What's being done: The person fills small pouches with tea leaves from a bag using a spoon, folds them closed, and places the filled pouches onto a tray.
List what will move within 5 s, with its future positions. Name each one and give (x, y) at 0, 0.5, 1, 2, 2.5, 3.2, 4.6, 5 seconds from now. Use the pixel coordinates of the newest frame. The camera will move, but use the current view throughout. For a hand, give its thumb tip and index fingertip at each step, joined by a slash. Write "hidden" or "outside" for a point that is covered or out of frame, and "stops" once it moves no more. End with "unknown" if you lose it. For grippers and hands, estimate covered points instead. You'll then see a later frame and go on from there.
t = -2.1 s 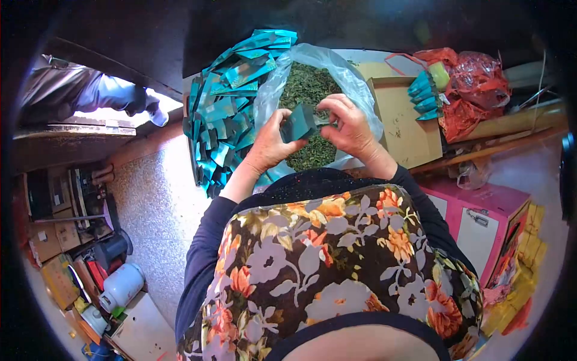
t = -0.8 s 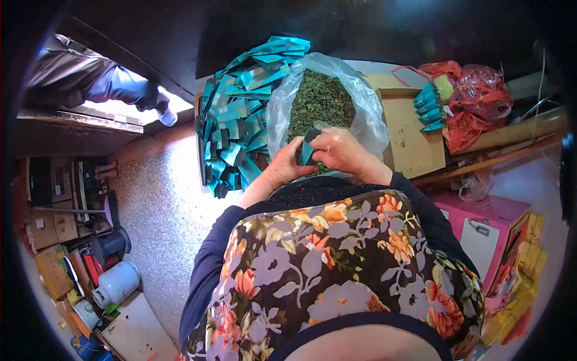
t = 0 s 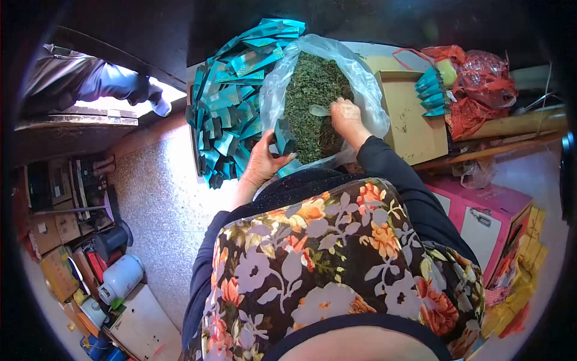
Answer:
teal foil pouch: (284, 138) (278, 143) (296, 141) (308, 117) (312, 116) (307, 120) (311, 120) (316, 120)
clear plastic spoon: (321, 111) (330, 116) (320, 112) (344, 103) (337, 107) (329, 96) (332, 107) (329, 104)
left hand: (292, 155)/(282, 131) (288, 160)/(277, 137) (300, 162)/(292, 135) (310, 136)/(296, 118) (309, 134)/(297, 114) (308, 139)/(295, 117) (307, 137)/(297, 117) (311, 139)/(301, 117)
right hand: (336, 112)/(337, 112) (340, 124)/(341, 127) (325, 114)/(327, 119) (351, 102)/(343, 100) (342, 105)/(336, 104) (345, 102)/(340, 97) (346, 106)/(338, 106) (333, 115)/(329, 112)

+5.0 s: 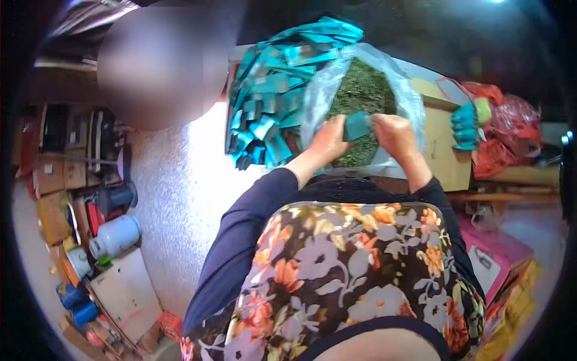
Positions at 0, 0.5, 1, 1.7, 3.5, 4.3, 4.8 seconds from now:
teal foil pouch: (357, 126) (347, 125) (342, 129) (352, 126) hidden hidden (345, 129)
clear plastic spoon: (374, 114) (375, 110) (361, 121) (385, 114) hidden hidden (386, 126)
left hand: (348, 144)/(344, 120) (348, 143)/(339, 117) (340, 145)/(332, 120) (349, 144)/(342, 118) (307, 145)/(312, 128) (339, 146)/(337, 121) (353, 146)/(350, 117)
right hand: (376, 125)/(374, 121) (392, 116)/(388, 111) (367, 117)/(363, 115) (398, 115)/(389, 112) (324, 181)/(180, 74) (198, 257)/(142, 218) (202, 259)/(166, 234)

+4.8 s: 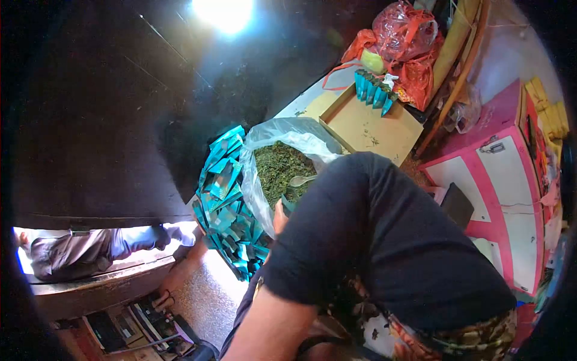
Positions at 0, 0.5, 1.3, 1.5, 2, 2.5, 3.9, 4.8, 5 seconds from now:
teal foil pouch: (287, 206) (288, 202) (290, 194) (285, 191) (298, 195) hidden hidden (281, 205) (283, 211)
left hand: (302, 210)/(282, 195) (305, 209)/(286, 195) (305, 202)/(287, 187) (297, 199)/(278, 185) (310, 204)/(286, 188) unknown
right hand: (203, 352)/(195, 350) (212, 355)/(213, 356) (229, 354)/(241, 356) (238, 338)/(249, 334) outside outside outside (251, 203)/(240, 202) (310, 176)/(307, 176)

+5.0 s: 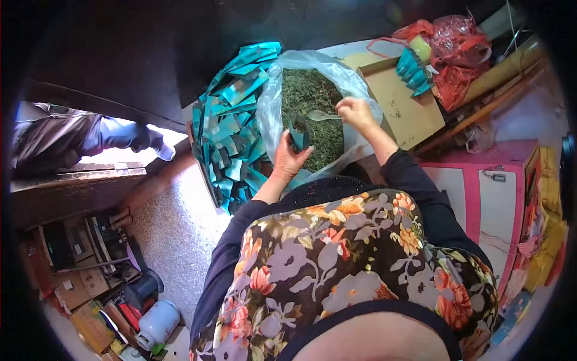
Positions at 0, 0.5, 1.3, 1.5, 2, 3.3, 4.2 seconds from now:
teal foil pouch: (298, 134) (297, 137) (297, 138) (297, 138) (296, 143) (309, 120) (302, 125)
clear plastic spoon: (322, 116) (314, 120) (307, 139) (314, 146) (310, 121) (314, 102) hidden
left hand: (313, 148)/(295, 129) (311, 148)/(294, 131) (312, 145)/(295, 128) (310, 147)/(295, 128) (309, 148)/(294, 130) (315, 134)/(300, 116) (313, 135)/(295, 116)
right hand: (341, 109)/(336, 108) (330, 115)/(327, 110) (322, 134)/(320, 134) (328, 138)/(327, 137) (322, 111)/(322, 113) (328, 104)/(328, 105) (339, 112)/(337, 111)

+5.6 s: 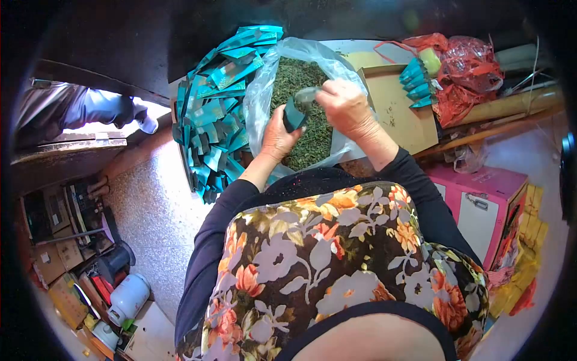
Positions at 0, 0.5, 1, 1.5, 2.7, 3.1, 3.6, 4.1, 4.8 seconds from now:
teal foil pouch: (295, 114) (290, 118) (297, 112) (299, 110) (365, 113) (436, 121) (429, 111) stops
clear plastic spoon: (307, 95) (308, 118) (314, 118) stops
left hand: (303, 130)/(288, 106) (301, 133)/(287, 108) (305, 128)/(289, 102) (305, 126)/(291, 98) (355, 137)/(357, 96) (355, 131)/(359, 96) (347, 135)/(352, 111) (346, 136)/(350, 116) (344, 138)/(347, 118)
right hand: (326, 100)/(325, 100) (322, 119)/(317, 117) (322, 109)/(318, 93) (327, 108)/(323, 90) (382, 127)/(380, 122) (444, 126)/(444, 123) (435, 113)/(435, 112) (433, 110)/(432, 107) (435, 114)/(437, 107)

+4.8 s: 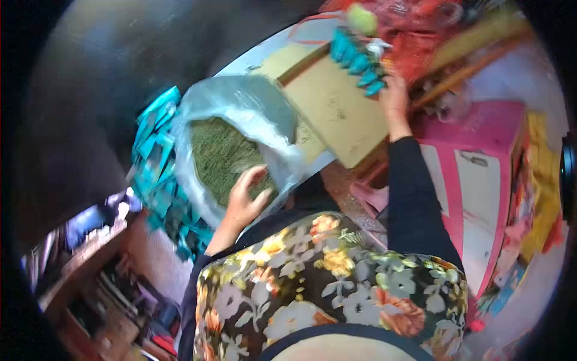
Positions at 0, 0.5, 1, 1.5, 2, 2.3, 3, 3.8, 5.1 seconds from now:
teal foil pouch: (375, 88) (369, 92) (365, 97) (370, 93) stops
clear plastic spoon: (242, 166) (242, 166) (242, 166) (242, 166) (242, 166) hidden hidden hidden (221, 137)
teal foil pouch: hidden (145, 175) (146, 159) (151, 153) (151, 181) (184, 187) (203, 192) (203, 209) (208, 223)
left hand: (269, 192)/(264, 169) (211, 203)/(199, 189) (150, 157)/(140, 154) (145, 155)/(144, 154) (159, 190)/(156, 193) (192, 187)/(186, 189) (208, 196)/(205, 200) (221, 209)/(200, 190) (223, 233)/(200, 220)
right hand: (386, 87)/(385, 78) (367, 98)/(367, 85) (367, 107)/(362, 95) (370, 113)/(365, 103) (299, 128)/(284, 115) (214, 202)/(196, 204) (224, 206)/(216, 202) (222, 215)/(214, 213) (235, 140)/(236, 138)

